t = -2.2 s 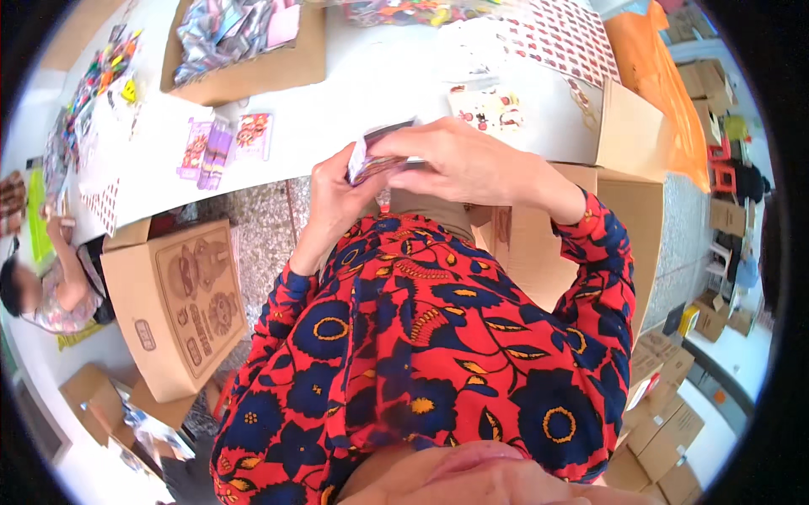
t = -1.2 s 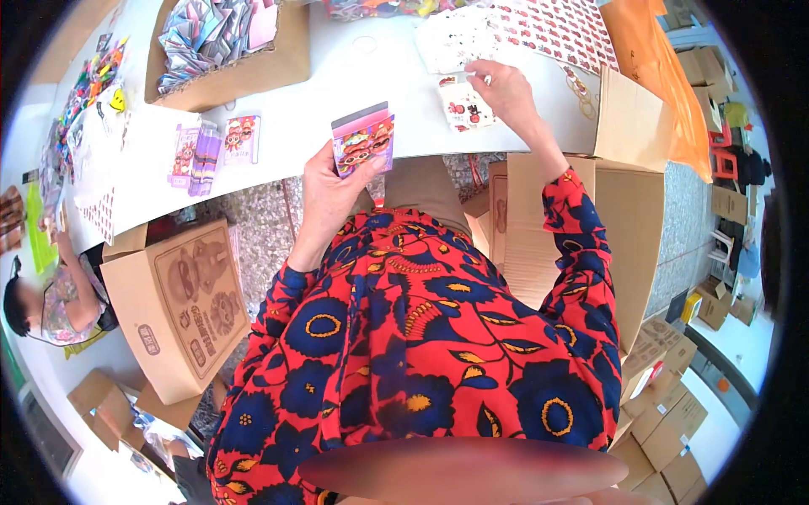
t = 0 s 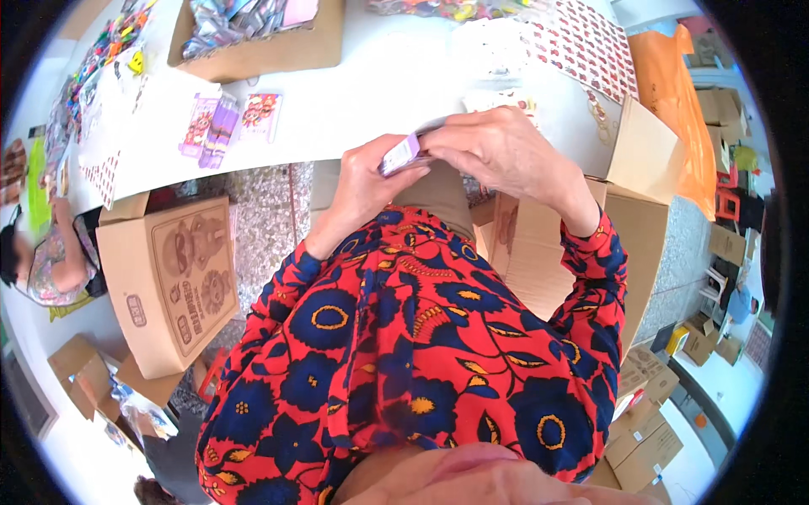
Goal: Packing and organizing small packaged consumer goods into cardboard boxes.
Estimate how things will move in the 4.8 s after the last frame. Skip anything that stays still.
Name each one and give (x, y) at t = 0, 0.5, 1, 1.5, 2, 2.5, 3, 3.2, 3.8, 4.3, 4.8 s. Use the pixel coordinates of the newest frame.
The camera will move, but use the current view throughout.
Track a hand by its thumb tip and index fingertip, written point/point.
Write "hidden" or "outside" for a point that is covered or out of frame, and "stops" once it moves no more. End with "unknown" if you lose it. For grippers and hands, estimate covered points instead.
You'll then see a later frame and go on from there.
purple cartoon-printed small box: (404, 153) (397, 139) (394, 140) (407, 137) (406, 140) (406, 142) (408, 143) (409, 143) (368, 127) (322, 124) (337, 137)
small white sticker: hidden hidden hidden hidden hidden hidden hidden (542, 46) (525, 42) (370, 134) (411, 99)
left hand: (422, 171)/(414, 146) (407, 159)/(400, 127) (405, 160)/(398, 130) (417, 157)/(411, 126) (416, 161)/(409, 134) (416, 162)/(408, 136) (419, 162)/(412, 133) (419, 165)/(411, 133) (384, 147)/(376, 123) (338, 141)/(329, 121) (352, 155)/(338, 125)
right hand: (440, 151)/(432, 147) (520, 52)/(519, 42) (501, 47)/(503, 41) (472, 69)/(465, 51) (477, 64)/(469, 52) (526, 60)/(519, 53) (530, 58)/(530, 58) (532, 45)/(532, 43) (516, 37)/(518, 34) (401, 113)/(394, 94) (395, 104)/(394, 100)

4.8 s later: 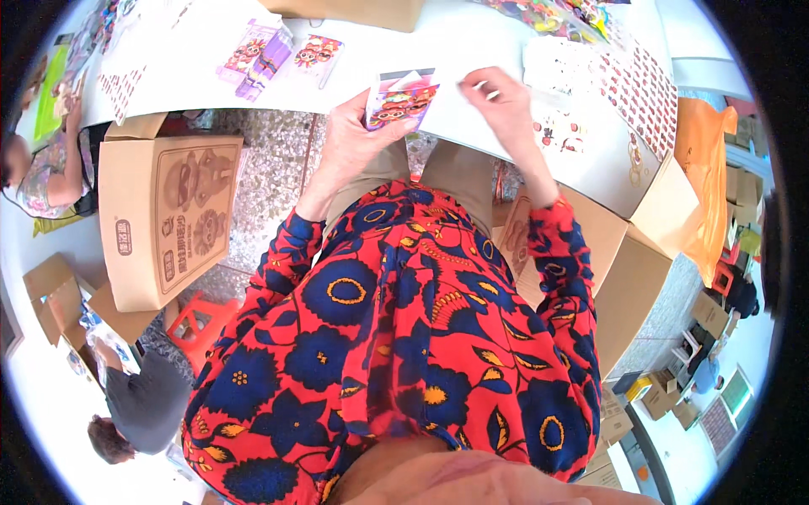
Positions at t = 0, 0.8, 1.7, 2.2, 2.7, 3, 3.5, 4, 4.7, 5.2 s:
purple cartoon-printed small box: (401, 102) (437, 121) (448, 110) (452, 126) (462, 128) (458, 129) (448, 127) (451, 124) (457, 122) (457, 114)
left hand: (412, 125)/(404, 91) (449, 138)/(445, 114) (462, 137)/(449, 90) (450, 151)/(434, 78) (455, 161)/(450, 89) (453, 149)/(441, 77) (462, 164)/(470, 114) (458, 161)/(461, 110) (465, 158)/(472, 109) (463, 150)/(457, 93)
right hand: (463, 90)/(463, 85) (472, 144)/(454, 113) (469, 119)/(486, 75) (477, 133)/(482, 95) (475, 138)/(481, 79) (480, 132)/(476, 94) (471, 125)/(483, 73) (475, 123)/(476, 87) (490, 129)/(511, 84) (486, 120)/(490, 91)

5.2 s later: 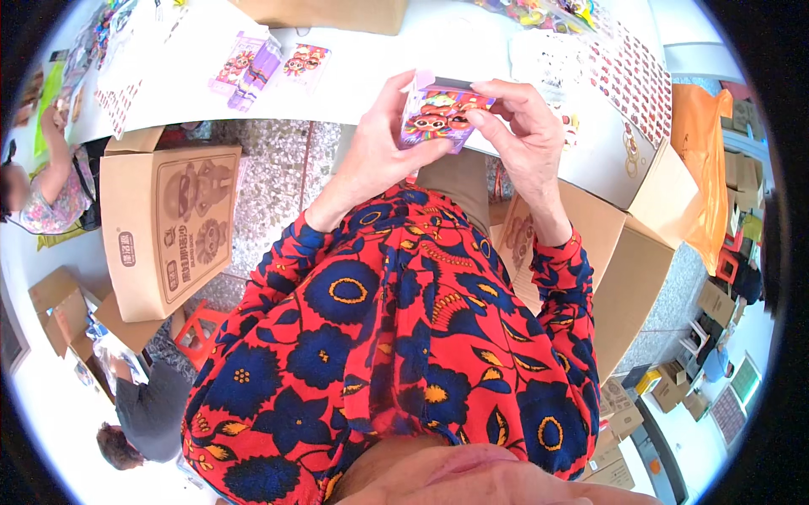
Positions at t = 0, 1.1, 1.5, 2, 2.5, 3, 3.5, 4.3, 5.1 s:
purple cartoon-printed small box: (441, 114) (447, 126) (449, 134) (440, 138) (447, 141) (445, 145) (437, 140) (438, 124) (303, 57)
left hand: (449, 150)/(441, 93) (439, 141)/(415, 87) (452, 160)/(452, 124) (449, 169)/(451, 126) (449, 172)/(455, 135) (452, 177)/(457, 143) (444, 170)/(448, 130) (442, 155)/(445, 109) (310, 64)/(276, 54)
right hand: (470, 118)/(472, 89) (476, 124)/(492, 66) (472, 132)/(467, 89) (463, 132)/(446, 103) (474, 127)/(451, 110) (468, 124)/(454, 106) (475, 126)/(464, 85) (469, 134)/(469, 99) (438, 134)/(429, 120)

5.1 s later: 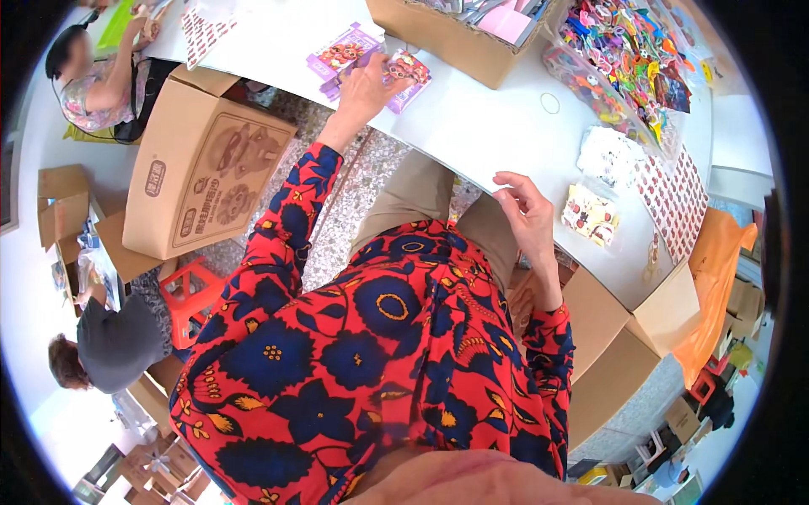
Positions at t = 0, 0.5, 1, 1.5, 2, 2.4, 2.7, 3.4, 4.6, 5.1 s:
purple cartoon-printed small box: (340, 54) (340, 54) (340, 54) (340, 54) (340, 54) (356, 51) (355, 48) (473, 104) (509, 152) (514, 154)
left hand: (409, 83)/(380, 59) (364, 48)/(343, 24) (399, 98)/(418, 55) (398, 106)/(426, 65) (375, 67)/(364, 18) (369, 71)/(337, 35) (368, 70)/(339, 25) (485, 136)/(454, 91) (512, 163)/(501, 109) (516, 177)/(493, 88)
right hand: (501, 195)/(498, 179) (495, 196)/(491, 185) (488, 190)/(482, 179) (478, 191)/(474, 180) (476, 190)/(472, 181) (478, 194)/(472, 183) (476, 194)/(470, 182) (489, 148)/(512, 111) (511, 163)/(528, 142) (519, 166)/(524, 124)

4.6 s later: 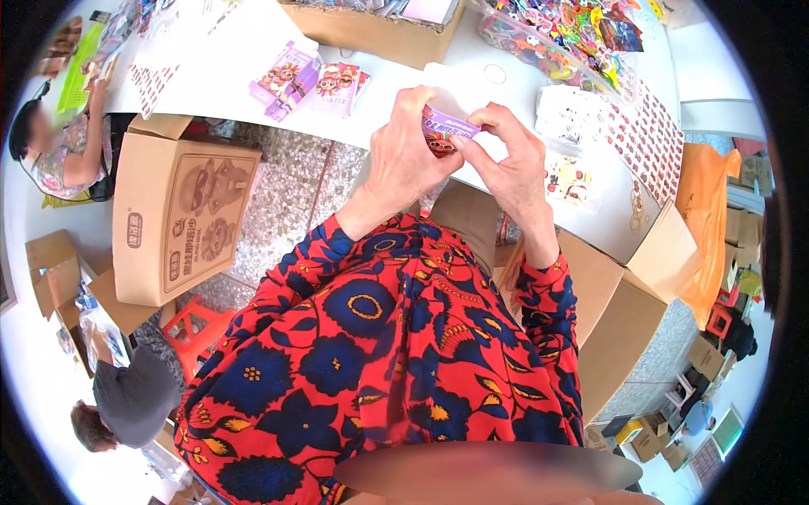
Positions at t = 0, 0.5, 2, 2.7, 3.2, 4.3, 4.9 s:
purple cartoon-printed small box: (446, 131) (448, 135) (443, 141) (452, 220) (447, 240) (476, 218) (480, 220)
left hand: (458, 142)/(430, 90) (464, 155)/(416, 72) (454, 163)/(424, 92) (445, 215)/(428, 175) (440, 224)/(446, 202) (443, 199)/(449, 178) (444, 189)/(454, 160)
right hand: (456, 142)/(467, 116) (460, 143)/(454, 100) (464, 144)/(452, 110) (471, 202)/(468, 176) (466, 218)/(462, 198) (482, 198)/(482, 177) (484, 185)/(477, 179)

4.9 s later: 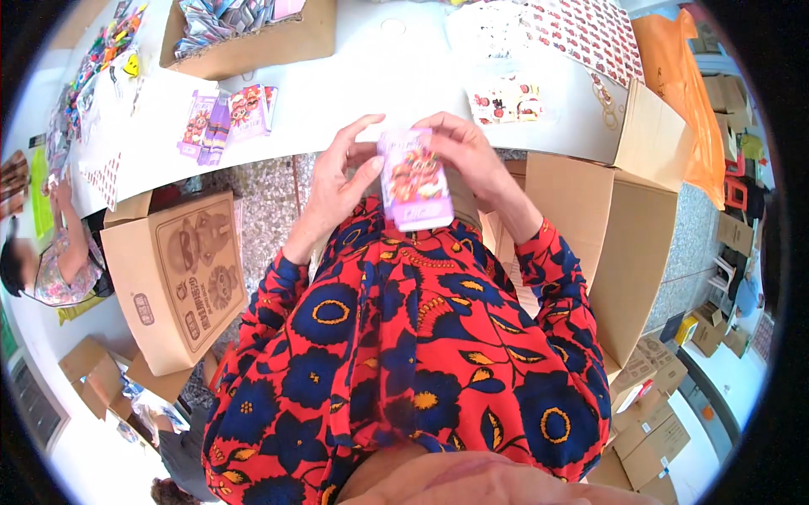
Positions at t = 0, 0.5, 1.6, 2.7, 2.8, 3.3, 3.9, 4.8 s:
purple cartoon-printed small box: (415, 179) (420, 158) (402, 141) (350, 124) (340, 124) (333, 125) (324, 127) (312, 122)
left hand: (379, 161)/(378, 128) (414, 173)/(425, 138) (412, 162)/(415, 130) (366, 130)/(367, 110) (357, 129)/(355, 108) unknown
right hand: (423, 139)/(414, 137) (423, 128)/(411, 128) (407, 148)/(416, 103) (454, 26)/(450, 13) outside outside outside outside

